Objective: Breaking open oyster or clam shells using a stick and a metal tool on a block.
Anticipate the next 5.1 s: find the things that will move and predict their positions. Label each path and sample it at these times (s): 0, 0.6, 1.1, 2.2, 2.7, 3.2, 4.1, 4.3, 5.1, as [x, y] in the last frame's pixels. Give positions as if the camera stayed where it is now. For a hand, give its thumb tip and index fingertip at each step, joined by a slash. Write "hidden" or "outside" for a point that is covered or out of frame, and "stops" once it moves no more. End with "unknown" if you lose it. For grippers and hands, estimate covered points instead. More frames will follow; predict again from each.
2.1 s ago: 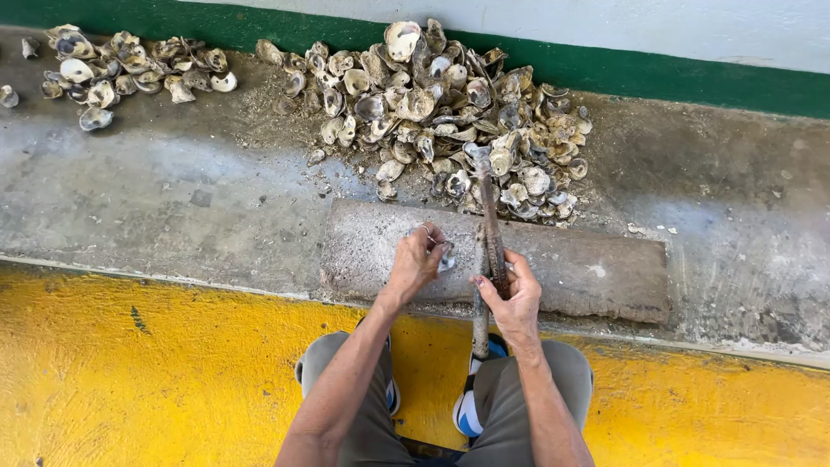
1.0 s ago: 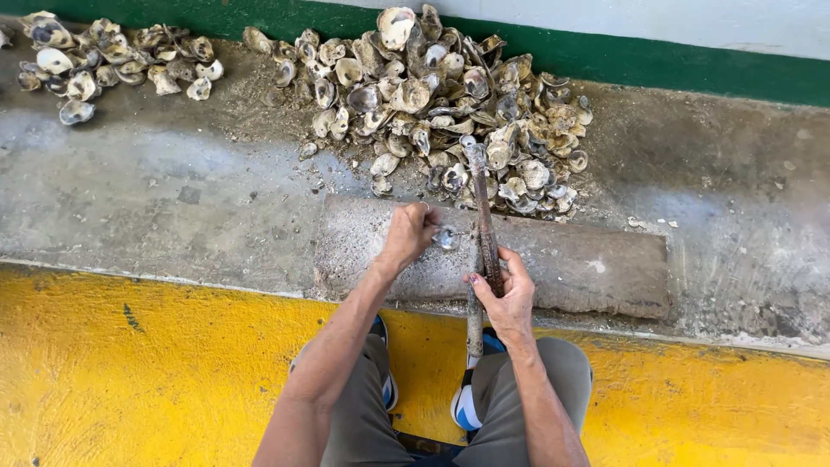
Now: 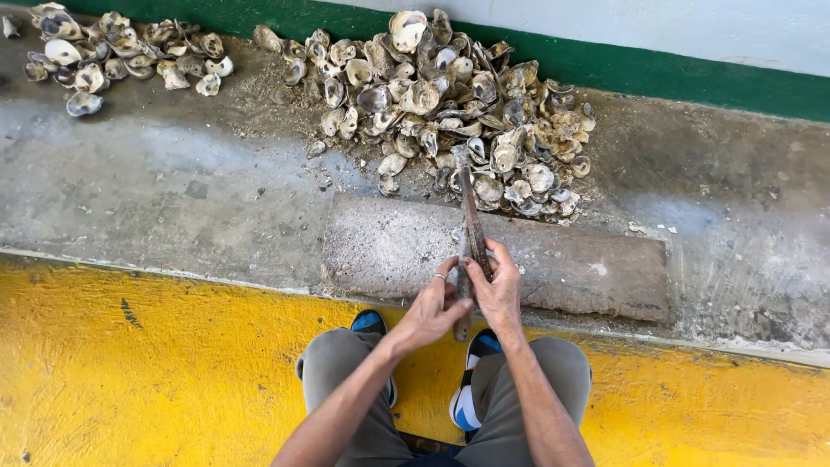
hammer with rusty handle: [472, 214] [498, 226] [482, 235] [482, 207] [499, 205] [514, 201] [499, 206] stops
gray metal punch tool: [463, 283] [438, 263] [436, 260] [484, 281] [491, 280] [499, 275] [492, 277] stops
small pale gray oyster shell: [459, 236] [459, 236] [459, 236] [466, 241] [463, 225] [449, 241] [198, 100] stops
left hand: [467, 301]/[453, 258] [433, 270]/[436, 247] [430, 266]/[433, 245] [456, 253]/[446, 236] [470, 232]/[457, 221] [443, 225]/[441, 224] [283, 126]/[260, 115] [398, 167]/[399, 167] [442, 185]/[441, 184]
right hand: [467, 260]/[477, 241] [509, 275]/[517, 245] [500, 284]/[499, 251] [479, 258]/[496, 224] [488, 259]/[504, 226] [498, 255]/[519, 225] [488, 255]/[507, 227] stops

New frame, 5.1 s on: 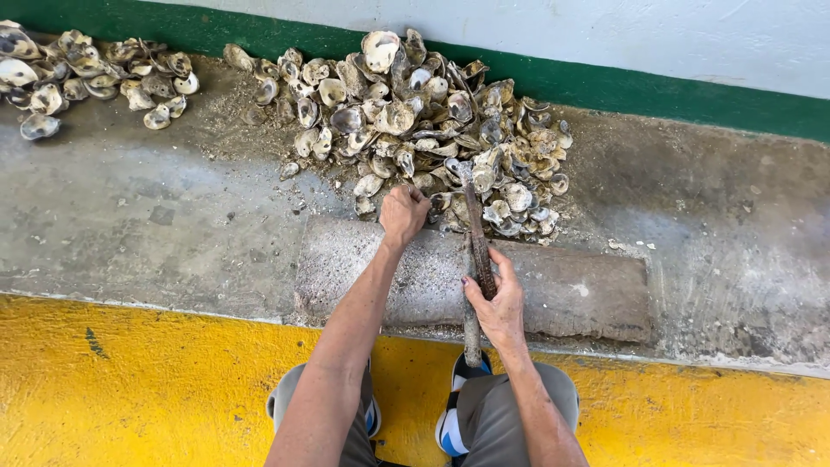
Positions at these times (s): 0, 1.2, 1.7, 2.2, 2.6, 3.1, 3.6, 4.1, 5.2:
hammer with rusty handle: [476, 230] [455, 232] [445, 236] [457, 242] [503, 238] [489, 234] [468, 263] [436, 228] [445, 236]
gray metal punch tool: [471, 301] [461, 306] [451, 308] [435, 307] [409, 287] [407, 286] [411, 288] [439, 312] [452, 323]
dark and cream oyster shell: [418, 195] [434, 249] [434, 260] [434, 260] [434, 260] [434, 260] [434, 260] [434, 260] [419, 250]
left hand: [419, 203]/[418, 203] [421, 247]/[420, 248] [436, 303]/[438, 283] [439, 311]/[433, 277] [426, 284]/[428, 287] [422, 283]/[425, 289] [424, 284]/[422, 294] [445, 297]/[452, 291] [404, 253]/[406, 250]
right hand: [467, 281]/[485, 251] [454, 286]/[470, 253] [444, 288]/[460, 253] [471, 294]/[476, 260] [508, 301]/[524, 268] [502, 297]/[510, 268] [485, 309]/[484, 279] [443, 282]/[464, 245] [446, 299]/[469, 258]

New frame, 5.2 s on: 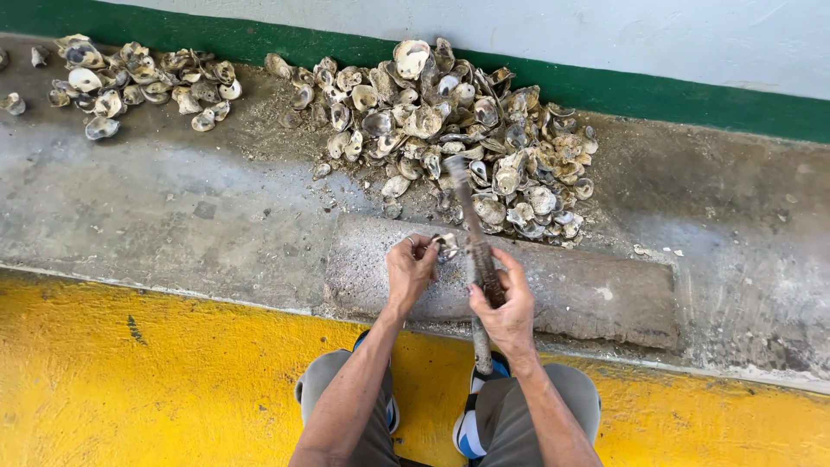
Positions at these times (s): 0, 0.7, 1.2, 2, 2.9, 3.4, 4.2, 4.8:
hammer with rusty handle: [473, 228] [491, 229] [490, 226] [492, 224] [493, 225] [480, 230] [475, 233] [491, 250]
gray metal punch tool: [477, 311] [493, 302] [491, 300] [492, 299] [494, 303] [488, 303] [480, 305] [457, 290]
dark and cream oyster shell: [446, 244] [420, 248] [220, 110] stops
dark gray oyster shell: hidden hidden hidden [427, 193] [450, 261] stops
left hand: [433, 246]/[434, 244] [406, 240]/[406, 243] [359, 168]/[361, 168] [417, 187]/[424, 183] [437, 256]/[442, 238] [440, 257]/[441, 238] [484, 321]/[461, 289] [457, 308]/[449, 267]
right hand: [472, 289]/[495, 250] [486, 278]/[509, 244] [485, 277]/[505, 242] [487, 276]/[508, 243] [489, 279]/[507, 245] [479, 282]/[497, 245] [476, 278]/[493, 248] [508, 293]/[512, 259]

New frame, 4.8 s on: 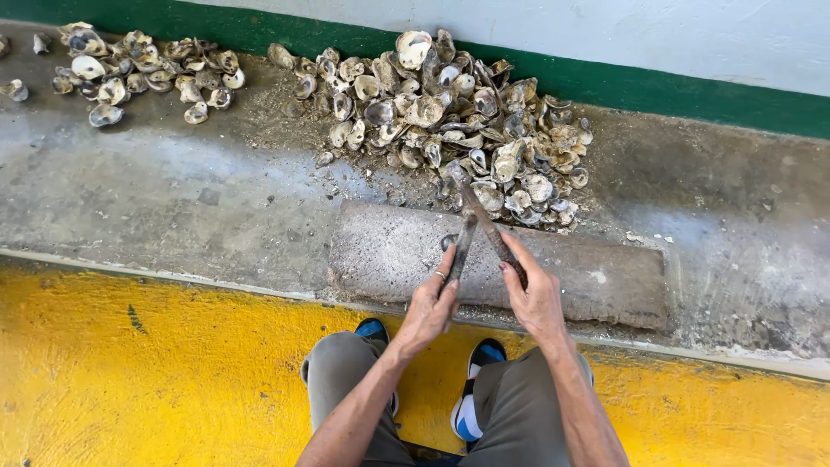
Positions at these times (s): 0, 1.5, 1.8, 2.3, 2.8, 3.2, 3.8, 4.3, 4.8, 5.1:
hammer with rusty handle: [488, 226] [514, 232] [507, 217] [511, 207] [488, 235] [491, 236] [491, 235] [491, 235] [509, 235] [511, 222]
right hand: [504, 267]/[508, 233] [519, 271]/[526, 245] [526, 273]/[532, 239] [529, 269]/[535, 236] [500, 282]/[505, 249] [500, 284]/[507, 251] [498, 286]/[506, 251] [498, 283]/[508, 248] [513, 276]/[519, 248] [525, 279]/[529, 251]

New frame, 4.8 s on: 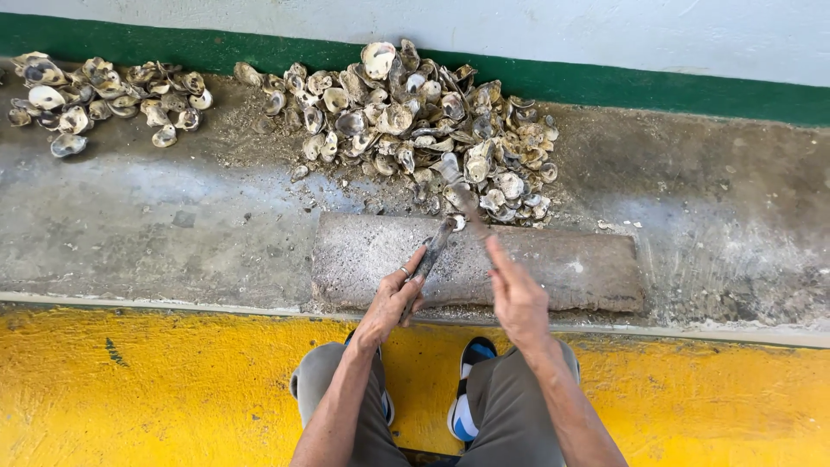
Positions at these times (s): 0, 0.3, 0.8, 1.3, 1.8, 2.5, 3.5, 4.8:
hammer with rusty handle: [482, 233] [483, 221] [480, 216] [471, 220] [468, 227] [484, 231] [481, 237] [439, 225]
gray metal punch tool: [423, 267] [422, 271] [422, 271] [441, 268] [458, 294] [476, 302] [477, 306] [441, 283]
dark gray oyster shell: [432, 244] [432, 244] [432, 244] [432, 244] [436, 255] [437, 255] [432, 265] [427, 248]
left hand: [421, 280]/[423, 250] [420, 280]/[423, 250] [421, 278]/[421, 249] [441, 286]/[433, 255] [439, 258]/[429, 247] [426, 267]/[421, 239] [417, 268]/[420, 262] [445, 296]/[436, 280]
right hand: [491, 274]/[493, 245] [502, 275]/[503, 248] [496, 273]/[504, 240] [469, 270]/[479, 243] [454, 277]/[471, 250] [474, 284]/[490, 254] [475, 287]/[488, 258] [448, 260]/[455, 233]

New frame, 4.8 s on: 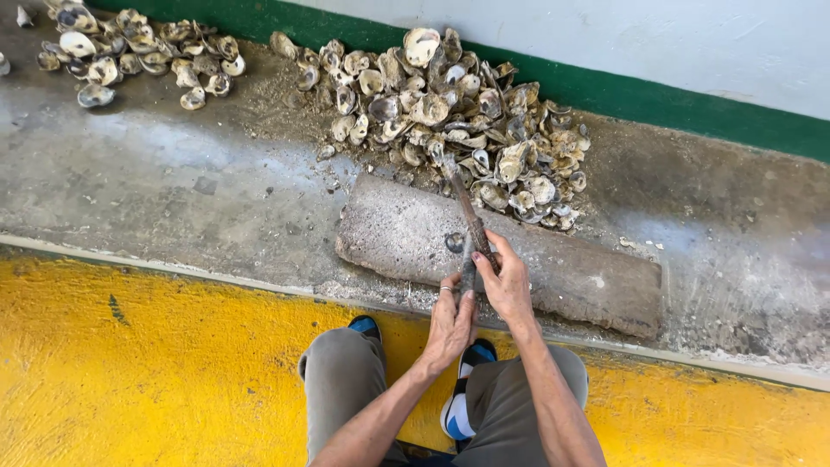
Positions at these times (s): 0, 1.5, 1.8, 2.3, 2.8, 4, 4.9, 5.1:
hammer with rusty handle: [472, 221] [484, 234] [479, 219] [478, 224] [478, 225] [492, 219] stops
gray metal punch tool: [467, 279] [448, 269] [471, 282] [471, 288] [474, 288] [485, 285] stops
dark gray oyster shell: [454, 241] [454, 241] [454, 241] [456, 244] [457, 242] hidden [254, 86] [254, 86]
left hand: [471, 292]/[461, 275] [444, 279]/[441, 254] [474, 294]/[460, 260] [460, 249]/[451, 231] [455, 252]/[443, 222] [288, 112]/[268, 92] [439, 179]/[439, 177] [436, 184]/[435, 181]
right hand: [476, 257]/[486, 230] [498, 275]/[503, 241] [469, 261]/[487, 232] [470, 272]/[487, 243] [472, 277]/[489, 246] [484, 267]/[500, 243] stops

